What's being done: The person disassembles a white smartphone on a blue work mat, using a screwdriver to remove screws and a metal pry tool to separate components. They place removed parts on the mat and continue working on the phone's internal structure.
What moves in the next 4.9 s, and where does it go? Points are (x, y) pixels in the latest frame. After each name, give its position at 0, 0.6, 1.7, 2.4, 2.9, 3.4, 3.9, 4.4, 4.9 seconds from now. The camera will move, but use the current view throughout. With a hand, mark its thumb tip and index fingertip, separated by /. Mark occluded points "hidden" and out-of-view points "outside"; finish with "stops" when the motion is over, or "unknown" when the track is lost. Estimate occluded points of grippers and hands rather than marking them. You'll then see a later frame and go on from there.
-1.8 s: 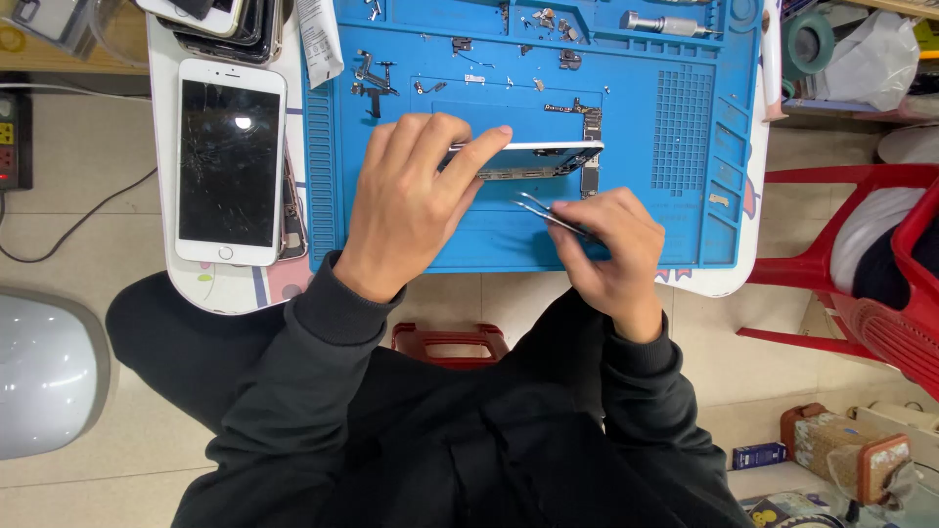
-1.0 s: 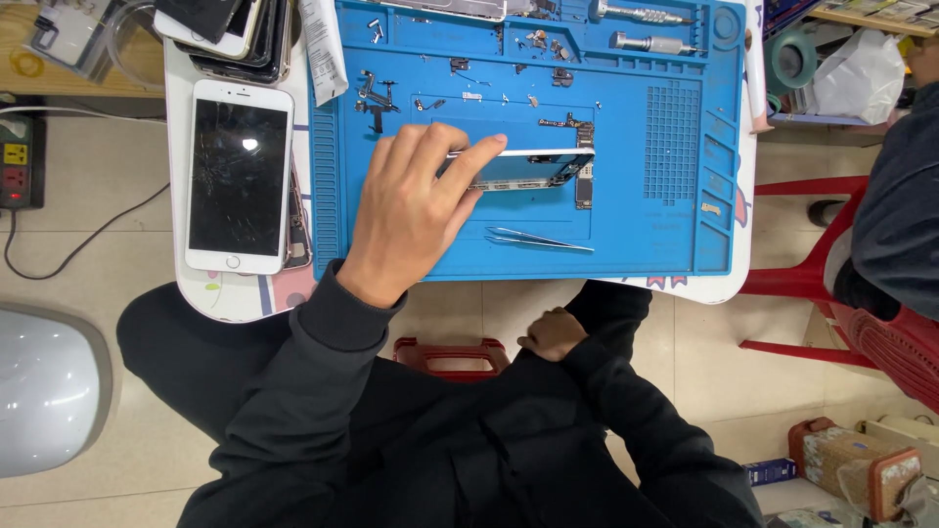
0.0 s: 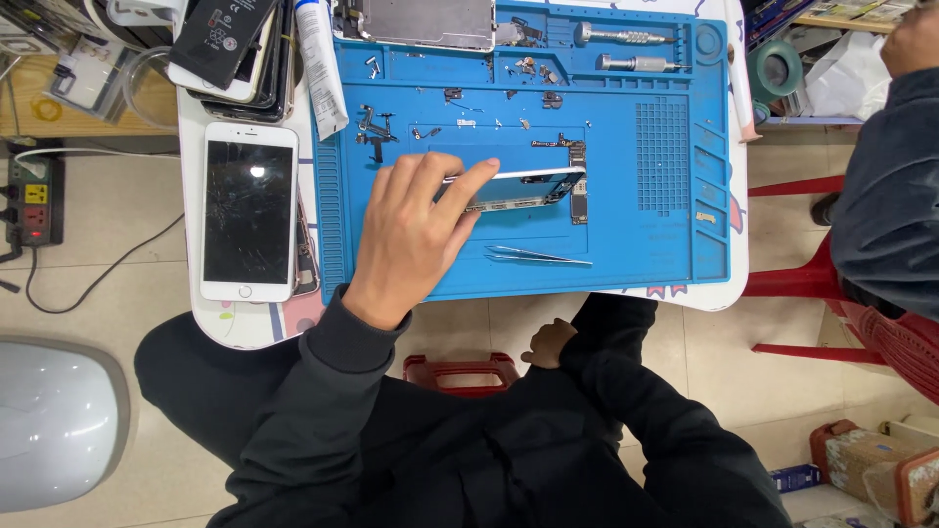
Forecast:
right hand: (523, 358)/(543, 357) (523, 357)/(547, 349) (526, 351)/(547, 343) (519, 356)/(538, 342) (528, 367)/(549, 358) (525, 362)/(544, 352) (509, 366)/(534, 348) (504, 374)/(532, 361) (517, 373)/(539, 363)

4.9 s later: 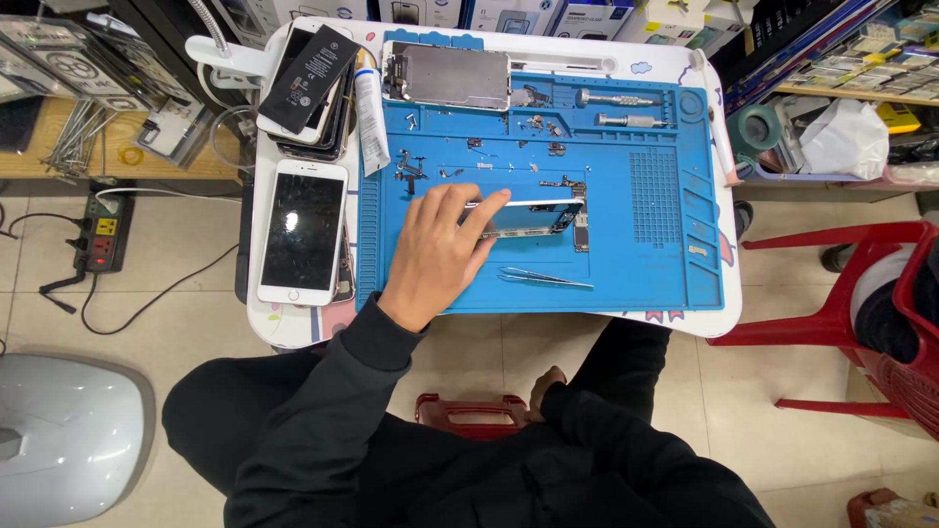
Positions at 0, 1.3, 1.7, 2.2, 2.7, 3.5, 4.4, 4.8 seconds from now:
curved metal tweezers: (547, 279) (547, 279) (547, 279) (547, 279) (547, 279) (546, 269) (682, 262) (580, 88)
left hand: (484, 236)/(504, 194) (485, 233)/(504, 193) (486, 235)/(505, 193) (486, 235)/(504, 194) (484, 234)/(502, 195) (480, 238)/(504, 193) (477, 236)/(481, 240) (482, 233)/(487, 235)
right hand: (528, 410)/(550, 402) (547, 404)/(564, 400) (540, 405)/(555, 403) (540, 406)/(558, 403) (528, 400)/(546, 400) (544, 274)/(547, 259) (667, 259)/(658, 239) (562, 85)/(554, 96)

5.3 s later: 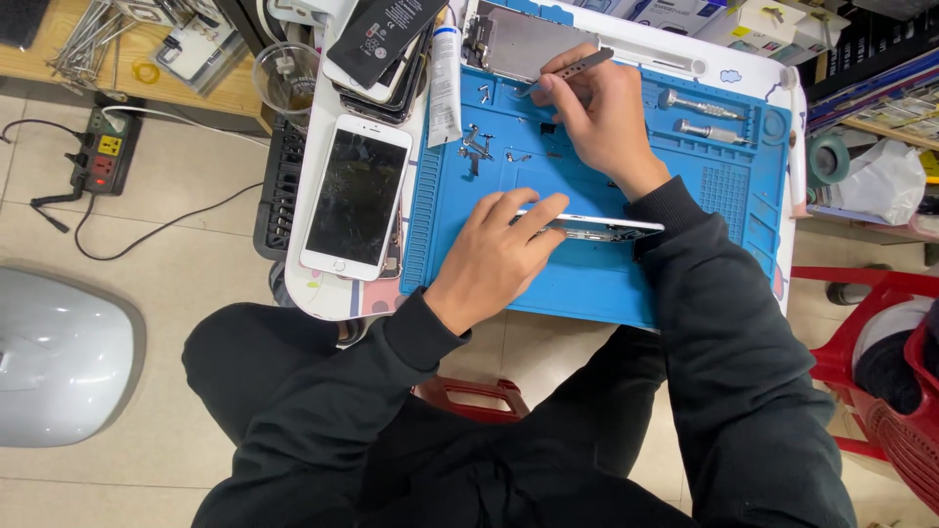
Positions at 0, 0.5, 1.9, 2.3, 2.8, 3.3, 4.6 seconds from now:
curved metal tweezers: (566, 72) (565, 73) (627, 244) (627, 242) (644, 256) (629, 265) (617, 245)
right hand: (545, 75)/(543, 82) (541, 76)/(537, 86) (610, 240)/(604, 239) (608, 237)/(603, 239) (631, 251)/(626, 248) (606, 256)/(607, 258) (605, 240)/(602, 237)

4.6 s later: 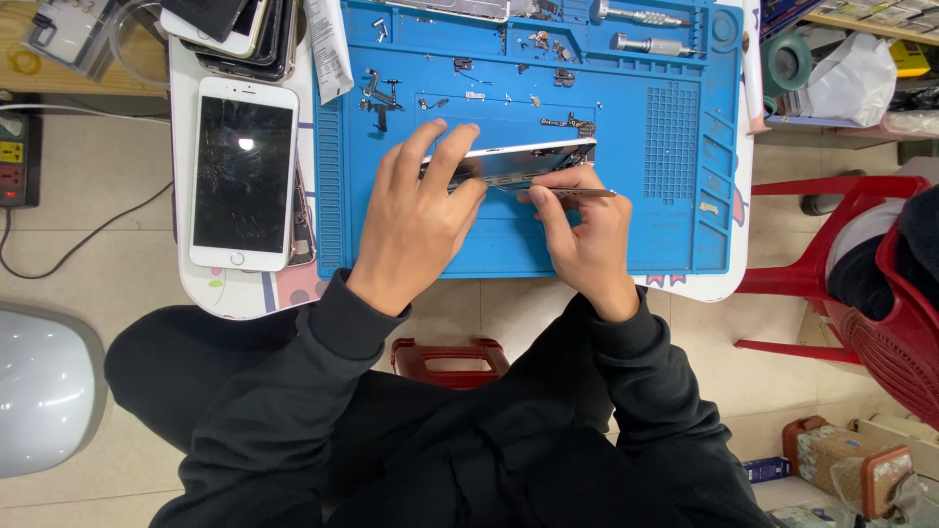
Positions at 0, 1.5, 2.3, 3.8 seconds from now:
curved metal tweezers: (555, 191) (580, 199) (705, 164) (694, 159)
silver precision screwdriver: (656, 45) (656, 45) (656, 45) (613, 162)
right hand: (540, 187)/(538, 184) (562, 190)/(558, 188) (693, 172)/(693, 144) (602, 160)/(601, 163)

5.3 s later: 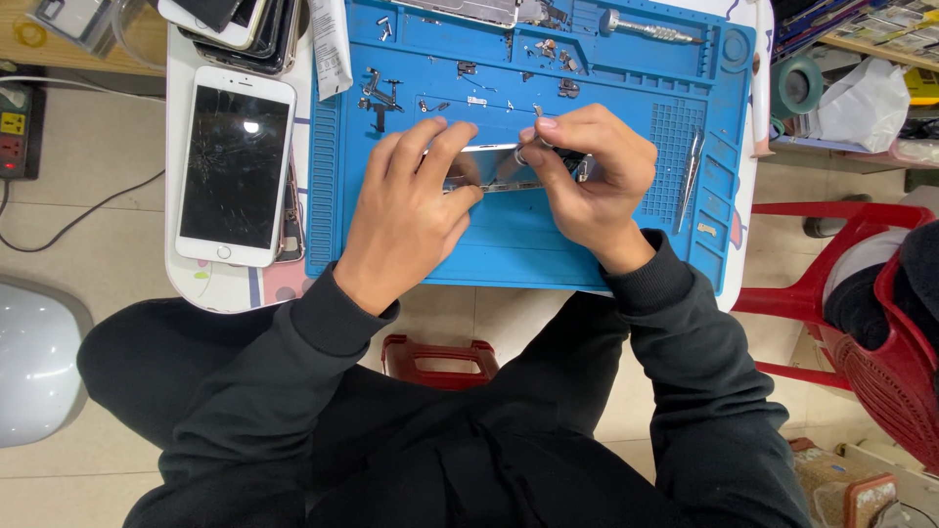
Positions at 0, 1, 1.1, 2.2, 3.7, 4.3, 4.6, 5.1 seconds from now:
silver precision screwdriver: (522, 153) (519, 155) (520, 155) (508, 159) (502, 157) (505, 158) (507, 152) (513, 151)
right hand: (526, 141)/(541, 131) (520, 144)/(534, 135) (521, 144)/(533, 135) (513, 151)/(514, 142) (513, 143)/(507, 132) (493, 149)/(515, 146) (499, 141)/(510, 134) (501, 138)/(514, 138)

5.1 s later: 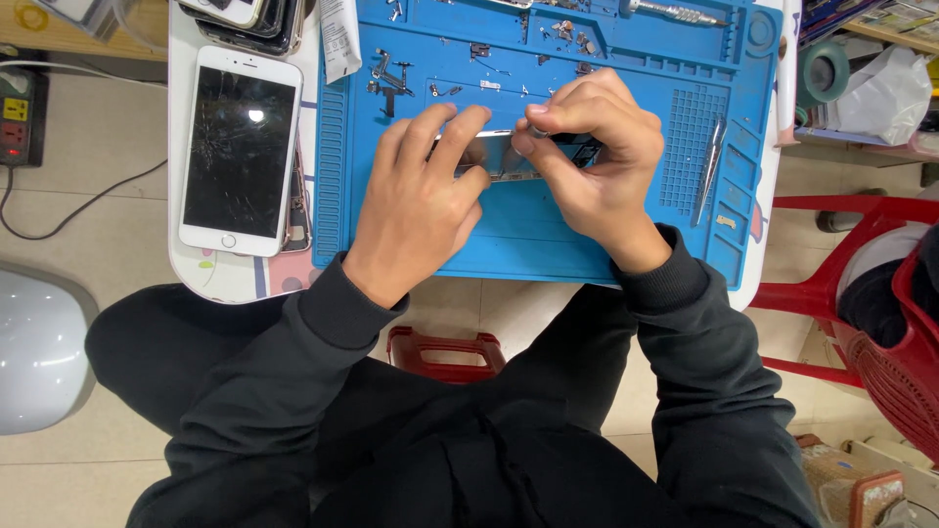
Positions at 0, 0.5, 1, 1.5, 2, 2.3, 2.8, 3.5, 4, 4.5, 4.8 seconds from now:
left hand: (460, 179)/(465, 189) (460, 172)/(469, 187) (469, 165)/(471, 186) (459, 175)/(475, 170) (464, 177)/(476, 111) (461, 170)/(480, 109) (461, 168)/(483, 120) (461, 168)/(485, 118) (466, 168)/(490, 132) (477, 171)/(483, 133) (475, 165)/(483, 132)
right hand: (517, 122)/(532, 122) (519, 121)/(536, 123) (531, 119)/(546, 117) (524, 116)/(538, 99) (496, 146)/(522, 98) (506, 158)/(517, 126) (511, 152)/(537, 121) (507, 150)/(529, 119) (524, 129)/(529, 124) (518, 129)/(523, 124) (522, 132)/(516, 113)

